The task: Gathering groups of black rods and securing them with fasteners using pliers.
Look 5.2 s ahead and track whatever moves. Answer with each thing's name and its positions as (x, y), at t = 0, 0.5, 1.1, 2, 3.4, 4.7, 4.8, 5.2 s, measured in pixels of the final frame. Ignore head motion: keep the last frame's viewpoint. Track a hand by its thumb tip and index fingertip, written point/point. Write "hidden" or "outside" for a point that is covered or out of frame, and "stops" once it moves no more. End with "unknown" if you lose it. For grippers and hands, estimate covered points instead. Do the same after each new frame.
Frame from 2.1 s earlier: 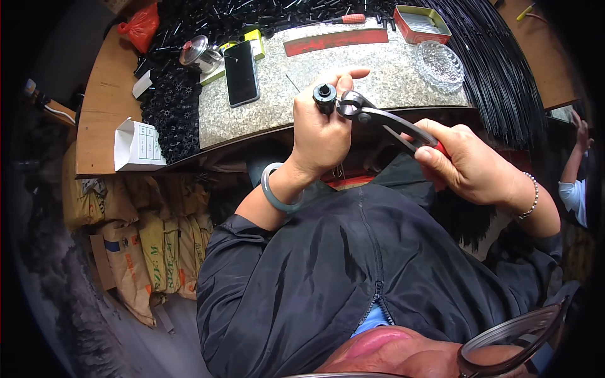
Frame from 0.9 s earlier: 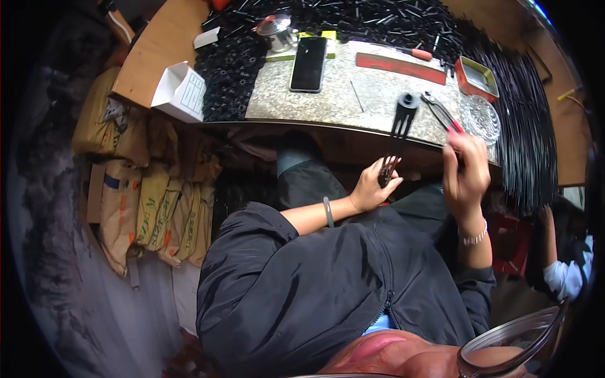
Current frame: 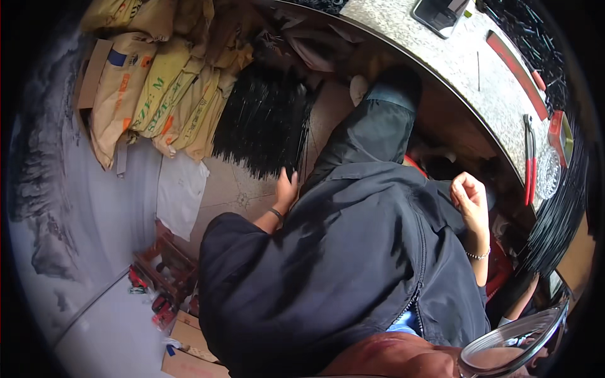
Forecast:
bundle of hinged black rods: hidden hidden hidden (575, 203) hidden (578, 133) (577, 130) (572, 108)
left hand: (295, 170)/(283, 164) (318, 104)/(311, 104) (364, 100)/(350, 109) (362, 99)/(348, 108) unknown
right hand: (452, 185)/(454, 195) (474, 176)/(473, 182) (554, 194)/(557, 198) (571, 209)/(570, 215) unknown

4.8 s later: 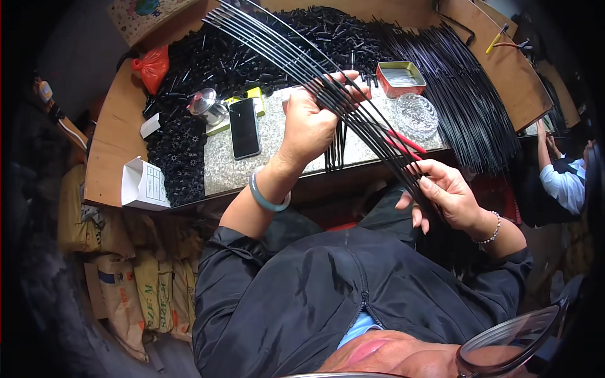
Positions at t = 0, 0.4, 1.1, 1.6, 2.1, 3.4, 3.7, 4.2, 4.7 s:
bundle of hinged black rods: (337, 98) (319, 94) (359, 108) (351, 114) (383, 109) (335, 160) (335, 159) (336, 161) hidden
thin metal wire: hidden hidden hidden hidden hidden hidden hidden (355, 74) (327, 93)
left hand: (349, 90)/(356, 75) (326, 88)/(330, 67) (382, 112)/(383, 99) (365, 116)/(374, 103) (369, 148)/(373, 141) (342, 178)/(368, 165) (343, 173)/(370, 166) (347, 177)/(369, 166) unknown
right hand: (423, 177)/(406, 171) (467, 83)/(453, 73) (428, 187)/(402, 180) (412, 176)/(389, 171) (428, 177)/(407, 183) (406, 92)/(405, 89) (395, 84)/(395, 79) (363, 74)/(363, 71) (334, 91)/(335, 89)

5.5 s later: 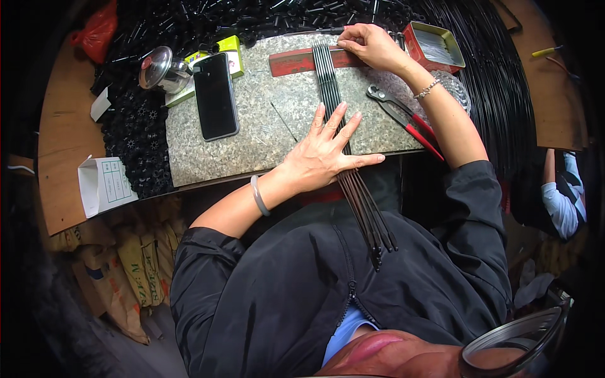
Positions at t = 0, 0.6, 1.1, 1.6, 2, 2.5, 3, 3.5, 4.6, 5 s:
thin metal wire: (332, 45) (333, 46) (331, 45) (328, 45) (330, 44) (326, 45) (323, 46) (319, 45) (336, 48) (327, 47)
right hand: (340, 43)/(343, 41) (341, 43)/(345, 42) (341, 43)/(344, 39) (337, 43)/(339, 40) (339, 42)/(341, 40) (335, 43)/(337, 40) (330, 41)/(334, 37) (321, 39)/(324, 35) (344, 39)/(352, 41) (341, 40)/(343, 40)

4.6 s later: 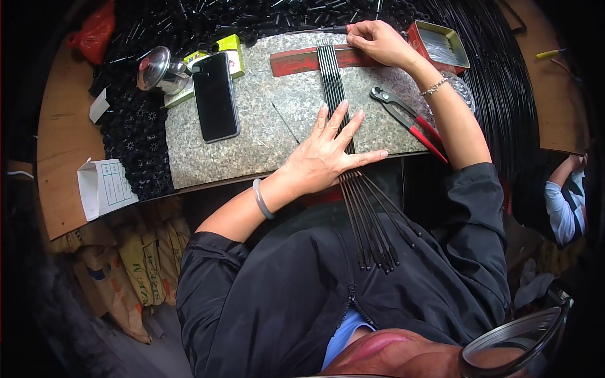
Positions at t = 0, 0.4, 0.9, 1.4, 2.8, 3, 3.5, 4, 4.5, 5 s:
bundle of hinged black rods: hidden hidden hidden (346, 140) (368, 178) (371, 178) (368, 179) (366, 177) (367, 180) (354, 161)
thin metal wire: (338, 46) (329, 46) (322, 46) (317, 47) (349, 81) stops
thin metal wire: hidden hidden hidden hidden (430, 223) (435, 225) (425, 225) (409, 229) (397, 236) (366, 193)
right hand: (347, 38)/(355, 40) (343, 38)/(345, 38) (337, 39)/(337, 38) (326, 31)/(318, 20) (448, 224)/(457, 228) (453, 224)/(462, 227) (443, 224)/(451, 227) (428, 230)/(434, 228) (417, 237)/(427, 233) (427, 276)/(486, 219)

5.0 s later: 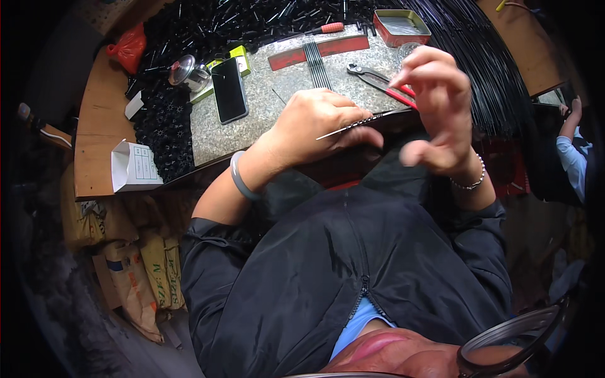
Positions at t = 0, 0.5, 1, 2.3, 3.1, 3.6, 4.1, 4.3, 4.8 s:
bundle of hinged black rods: (327, 102) (379, 132) (352, 143) (357, 219) (365, 198) (365, 202) (362, 214) stops
thin metal wire: (303, 45) (466, 165) (493, 187) hidden (368, 116) (356, 124) (346, 138) (335, 143) (358, 136)
thin metal wire: (344, 129) (487, 132) (491, 175) (395, 135) (380, 124) (381, 130) (374, 140) (363, 142) (361, 142)
long black plastic sleeve: hidden hidden hidden hidden hidden hidden (271, 131) (280, 152) (302, 141)
short black plastic cap: hidden hidden hidden hidden hidden hidden (286, 123) (291, 143) (317, 128)
left hand: (365, 151)/(369, 114) (348, 120)/(344, 81) (333, 134)/(329, 137) (362, 134)/(383, 117) outside (285, 29)/(282, 23) (289, 120)/(303, 120) (290, 146)/(305, 140) (311, 129)/(329, 126)
right hand: (398, 159)/(412, 73) (398, 125)/(395, 134) (402, 232)/(406, 187) (365, 140)/(349, 159) (368, 129)/(351, 150) (368, 134)/(349, 154) (364, 157)/(357, 161) (354, 162)/(350, 164) (353, 162)/(346, 163)

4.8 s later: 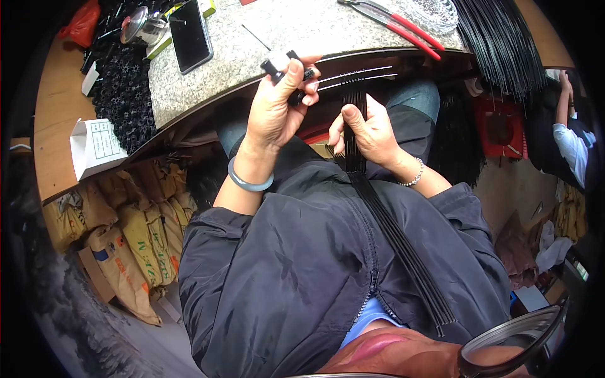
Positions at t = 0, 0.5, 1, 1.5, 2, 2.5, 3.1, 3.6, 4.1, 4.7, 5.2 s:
thin metal wire: (354, 73) (356, 71) (359, 68) (357, 64) (360, 66) (360, 65) (365, 65) (359, 67) (355, 67) (342, 69) (335, 73)
thin metal wire: (357, 80) (358, 79) (360, 76) (360, 73) (360, 74) (361, 73) (362, 73) (360, 73) (358, 71) (346, 71) (348, 71)
long black plastic sleeve: (280, 79) (296, 71) (297, 69) (295, 69) (299, 64) (299, 65) (289, 88) (294, 82) (303, 74) (293, 73) (298, 35)
short black plastic cap: (299, 62) (325, 60) (331, 60) (336, 58) (337, 59) (335, 61) (335, 64) (336, 65) (342, 63) (333, 65) (329, 65)
left hand: (291, 63)/(315, 61) (326, 62)/(336, 65) (334, 64)/(343, 68) (336, 64)/(342, 65) (339, 63)/(341, 65) (331, 63)/(336, 68) (320, 80)/(333, 62) (341, 83)/(341, 65) (339, 82)/(342, 75) (329, 81)/(333, 75) (296, 21)/(329, 24)
right hand: (349, 105)/(338, 107) (351, 102)/(330, 99) (353, 100)/(337, 102) (349, 98)/(335, 102) (347, 101)/(335, 102) (349, 100)/(336, 103) (349, 100)/(334, 100) (358, 95)/(333, 102) (366, 87)/(334, 110) (357, 84)/(327, 127) (352, 88)/(335, 129)

